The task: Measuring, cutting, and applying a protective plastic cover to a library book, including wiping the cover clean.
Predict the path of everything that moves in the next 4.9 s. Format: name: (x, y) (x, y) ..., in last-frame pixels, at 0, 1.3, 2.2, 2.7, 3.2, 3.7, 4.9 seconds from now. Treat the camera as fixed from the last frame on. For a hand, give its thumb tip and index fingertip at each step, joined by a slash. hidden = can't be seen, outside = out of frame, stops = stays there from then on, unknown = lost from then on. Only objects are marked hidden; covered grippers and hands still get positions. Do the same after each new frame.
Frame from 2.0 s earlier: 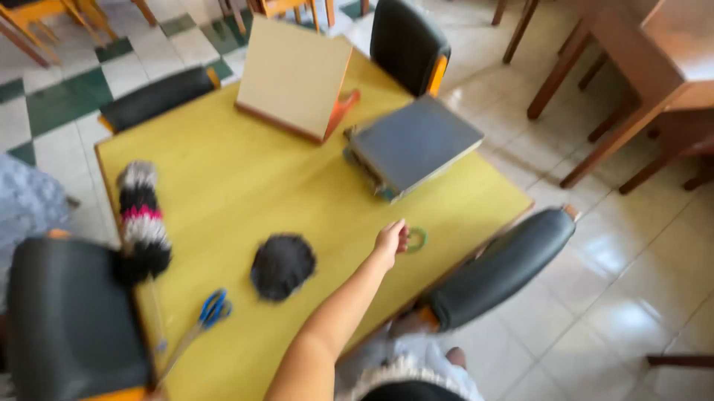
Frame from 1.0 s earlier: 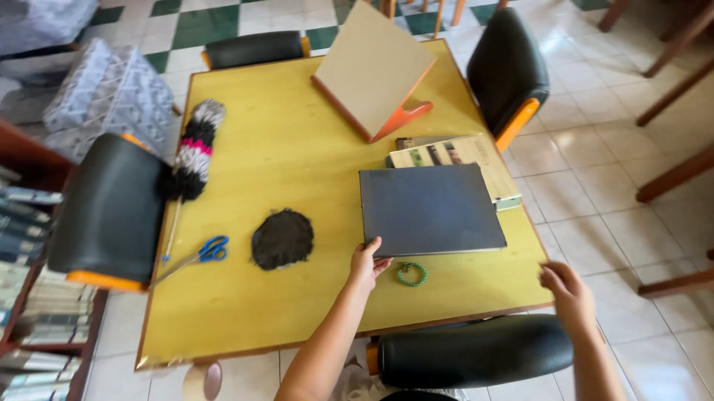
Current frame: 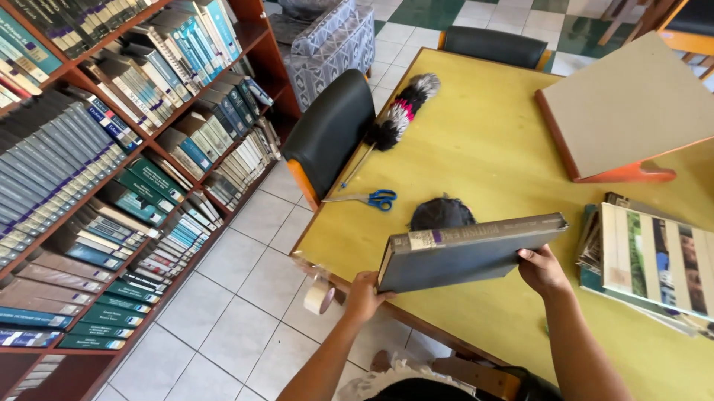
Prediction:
dark grey hardcover book: (469, 254) (449, 248) (441, 246) (473, 277) (462, 280) stops
left hand: (397, 296)/(380, 284) (384, 267)/(371, 247) (385, 265)/(374, 242) (401, 286)/(406, 269) (367, 280)/(382, 262) (297, 306)/(300, 306) (289, 284)/(298, 274)
right hand: (518, 255)/(523, 227) (512, 243)/(515, 220) (451, 250)/(444, 222) (487, 310)/(480, 284) (446, 327)/(441, 299) (412, 268)/(410, 264) (384, 219)/(384, 214)

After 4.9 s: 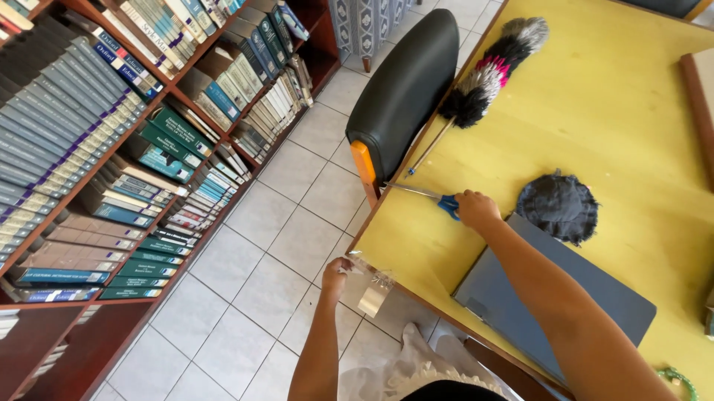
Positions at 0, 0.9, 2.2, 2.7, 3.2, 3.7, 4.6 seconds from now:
blue-handled scissors: (437, 198) (424, 310) (391, 336) (381, 335) (379, 334) (385, 349) (399, 258)
piece of clear tape: (353, 263) (345, 301) (339, 306) (337, 307) (335, 308) (330, 324) (406, 320)
left hand: (342, 278)/(353, 266) (344, 302)/(346, 297) (337, 307)/(325, 298) (334, 307)/(322, 301) (327, 307)/(321, 303) (324, 321)/(317, 317) (406, 319)/(399, 309)
right hand: (457, 212)/(455, 204) (435, 336)/(431, 323) (401, 350)/(408, 352) (388, 349)/(395, 347) (387, 350)/(393, 349) (397, 359)/(399, 357) (451, 275)/(429, 265)

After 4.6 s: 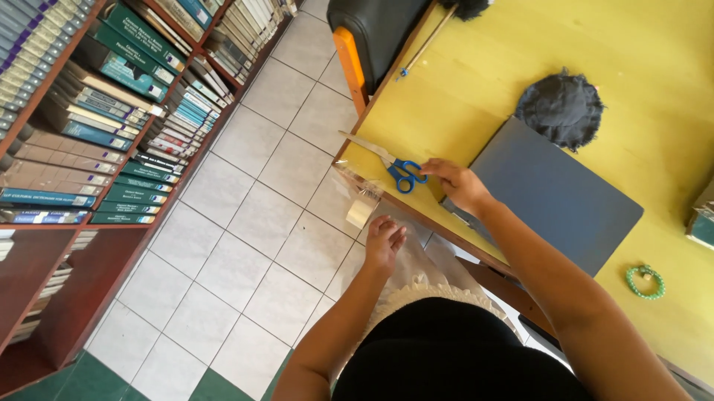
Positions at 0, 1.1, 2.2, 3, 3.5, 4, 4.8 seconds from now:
dark grey hardcover book: (549, 198) (549, 198) (549, 198) (549, 198) (549, 198) (549, 198) (532, 230)
piece of clear tape: (394, 227) (440, 264) (466, 261) (466, 258) (467, 256) (472, 255) (470, 249)
left hand: (394, 226)/(387, 217) (445, 267)/(426, 256) (460, 264)/(458, 262) (463, 259)/(460, 256) stops
right hand: (442, 179)/(419, 169) (448, 264)/(444, 258) (471, 260)/(471, 250) (474, 269)/(474, 260) (478, 268)/(474, 259) (478, 263)/(483, 245) (511, 208)/(523, 182)

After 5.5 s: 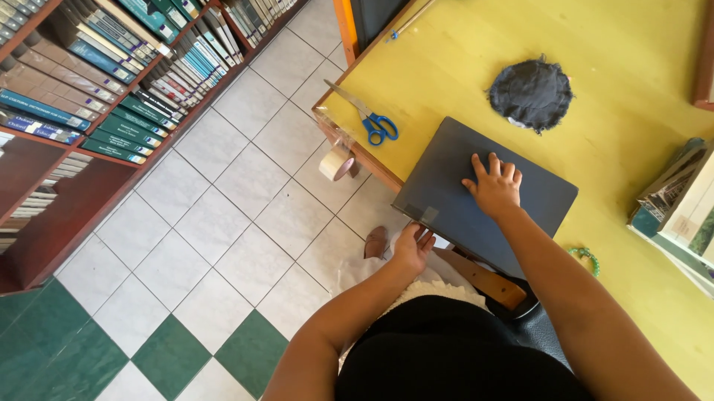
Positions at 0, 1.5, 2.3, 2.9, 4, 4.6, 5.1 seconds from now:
dark grey hardcover book: (484, 196) (559, 163) (579, 113) (607, 111) (527, 131) (539, 142) (478, 161)
left hand: (418, 223)/(418, 220) (459, 176)/(461, 169) (443, 140)/(446, 131) (512, 94)/(540, 55) (434, 159)/(447, 159) (448, 139)/(454, 116) (406, 162)/(390, 143)
right hand: (464, 179)/(475, 157) (535, 182)/(530, 144) (566, 125)/(590, 87) (651, 157)/outside (562, 210)/(579, 189) (597, 193)/(641, 173) (539, 181)/(549, 166)

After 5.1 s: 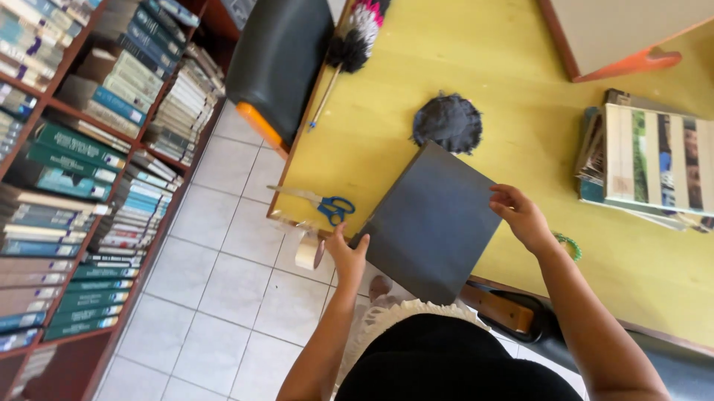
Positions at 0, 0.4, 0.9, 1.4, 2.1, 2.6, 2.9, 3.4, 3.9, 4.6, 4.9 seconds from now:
dark grey hardcover book: (430, 223) (430, 227) (423, 204) stops
blue-handled scissors: (319, 202) (319, 202) (319, 202) (319, 202) (319, 220) (334, 266) (316, 270) (310, 269) (313, 273) (318, 274) (325, 259)
piece of clear tape: hidden hidden hidden (287, 233) (269, 249) (270, 251) (269, 253) (267, 252) (269, 255) (266, 264) (263, 294)
left hand: (369, 235)/(347, 224) (375, 260)/(344, 248) (300, 257)/(295, 253) (293, 237)/(285, 230) (270, 253)/(270, 243) (273, 260)/(258, 240) (267, 260)/(253, 244) (260, 261)/(251, 251) (260, 262)/(251, 254) (261, 267)/(252, 261) (261, 297)/(254, 289)
right hand: (488, 206)/(490, 190) (405, 254)/(414, 215) (412, 212)/(409, 192) (343, 215)/(343, 200) (333, 229)/(335, 229) (337, 274)/(350, 278) (321, 280)/(334, 280) (314, 279)/(326, 280) (322, 283)/(325, 282) (329, 282)/(327, 282) (334, 261)/(332, 262)

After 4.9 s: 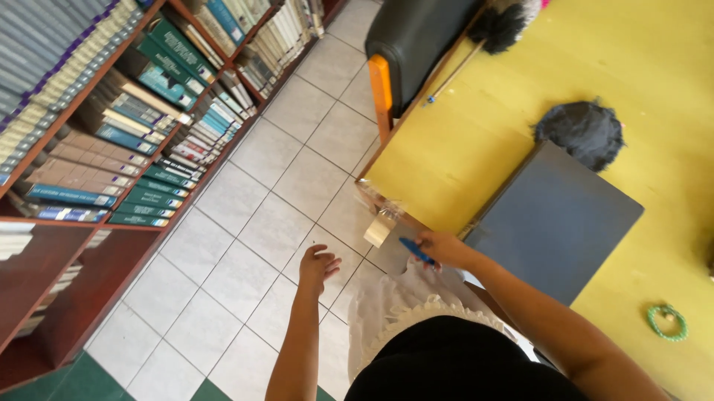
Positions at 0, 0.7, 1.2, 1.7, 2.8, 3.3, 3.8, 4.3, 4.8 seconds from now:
dark grey hardcover book: (554, 225) (557, 233) (553, 255) stops
blue-handled scissors: (404, 242) (434, 168) stops
piece of clear tape: (332, 254) (380, 238) (425, 239) (490, 218) (509, 176) stops
left hand: (330, 256)/(324, 246) (386, 242)/(374, 228) (427, 241)/(420, 225) (482, 215)/(476, 200) (501, 175)/(484, 170) (501, 171)/(484, 167) (495, 173)/(482, 168) stops
right hand: (420, 248)/(416, 249) (441, 263)/(442, 245) (469, 313)/(469, 312) (500, 217)/(496, 211) (517, 177)/(524, 171) (517, 177)/(524, 173) (520, 176)/(533, 171) (519, 172)/(511, 168) (518, 172)/(507, 168)

